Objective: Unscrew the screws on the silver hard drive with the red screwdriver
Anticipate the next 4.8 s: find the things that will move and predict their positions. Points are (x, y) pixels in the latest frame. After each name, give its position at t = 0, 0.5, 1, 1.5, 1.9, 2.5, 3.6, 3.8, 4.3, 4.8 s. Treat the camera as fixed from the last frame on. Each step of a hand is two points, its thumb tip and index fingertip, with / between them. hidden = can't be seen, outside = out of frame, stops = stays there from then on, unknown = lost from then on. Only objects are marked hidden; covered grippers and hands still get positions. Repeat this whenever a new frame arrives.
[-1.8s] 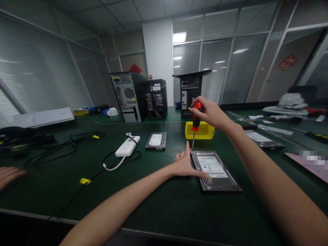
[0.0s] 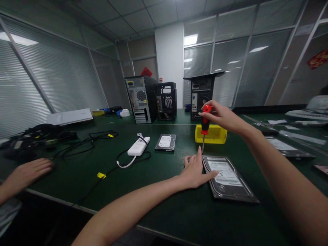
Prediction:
red and black screwdriver: (205, 128) (207, 129) (209, 128) (239, 104) (257, 102) (254, 103) (235, 112) (221, 118) (207, 127) (207, 127)
left hand: (221, 172)/(199, 145) (220, 172)/(201, 146) (220, 171)/(201, 146) (219, 170)/(204, 152) (203, 155)/(205, 155) (203, 155)/(203, 155) (205, 158)/(202, 151) (206, 163)/(201, 148) (207, 163)/(204, 150) (207, 163)/(204, 149)
right hand: (200, 114)/(203, 111) (203, 116)/(206, 111) (205, 114)/(207, 111) (247, 85)/(255, 78) (278, 79)/(281, 81) (269, 81)/(281, 79) (239, 91)/(247, 89) (218, 100)/(225, 97) (202, 110)/(207, 107) (201, 110)/(207, 108)

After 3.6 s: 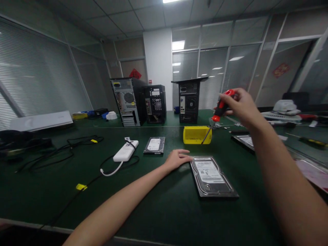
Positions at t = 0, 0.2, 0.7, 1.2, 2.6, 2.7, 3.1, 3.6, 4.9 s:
red and black screwdriver: (218, 115) (206, 120) (194, 129) stops
right hand: (220, 96)/(227, 94) (202, 104)/(208, 102) (189, 113)/(194, 111) (188, 114)/(193, 111) (189, 113)/(193, 110) (188, 112)/(196, 110) (187, 110)/(189, 113) (188, 111)/(193, 112) (186, 114)/(192, 112)

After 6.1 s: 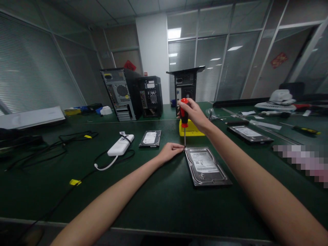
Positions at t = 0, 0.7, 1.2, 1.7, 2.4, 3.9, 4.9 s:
left hand: (184, 150)/(186, 148) (184, 150)/(186, 148) (192, 161)/(187, 142) (192, 164)/(186, 141) (191, 162)/(190, 146) (188, 152)/(189, 148) (187, 150)/(188, 148)
right hand: (178, 102)/(181, 104) (181, 102)/(185, 103) (181, 100)/(181, 103) (178, 104)/(182, 105) (180, 104)/(185, 103) (186, 97)/(185, 102) (185, 99)/(188, 101)

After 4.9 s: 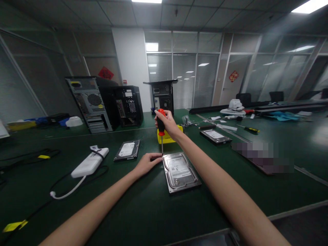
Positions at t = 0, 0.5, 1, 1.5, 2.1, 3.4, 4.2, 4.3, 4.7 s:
right hand: (156, 111)/(161, 112) (159, 111)/(164, 113) (156, 112)/(157, 111) (153, 115)/(160, 111) (158, 110)/(158, 112) (156, 111)/(159, 114) (152, 117)/(158, 116) (152, 117)/(157, 116) (152, 121)/(160, 116)

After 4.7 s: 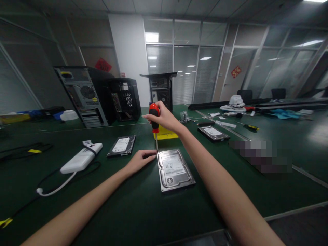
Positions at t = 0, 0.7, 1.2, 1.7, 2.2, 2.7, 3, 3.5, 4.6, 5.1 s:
red and black screwdriver: (155, 128) (162, 116) (203, 145) (204, 146) (206, 145) stops
right hand: (144, 116)/(154, 111) (162, 99)/(169, 98) (191, 131)/(194, 133) (190, 140)/(190, 136) (173, 135)/(173, 135) (172, 134)/(171, 134) (172, 135)/(172, 134) (172, 136)/(172, 135) (181, 147)/(182, 147) (181, 145)/(183, 147)

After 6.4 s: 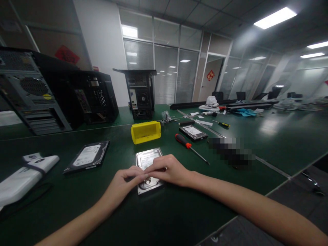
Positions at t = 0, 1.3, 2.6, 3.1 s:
left hand: (147, 175)/(149, 181) (146, 173)/(149, 174) (149, 179)/(149, 180) (147, 174)/(151, 175)
right hand: (147, 177)/(143, 176) (232, 153)/(235, 145) (231, 152)/(235, 145) (237, 143)/(237, 143)

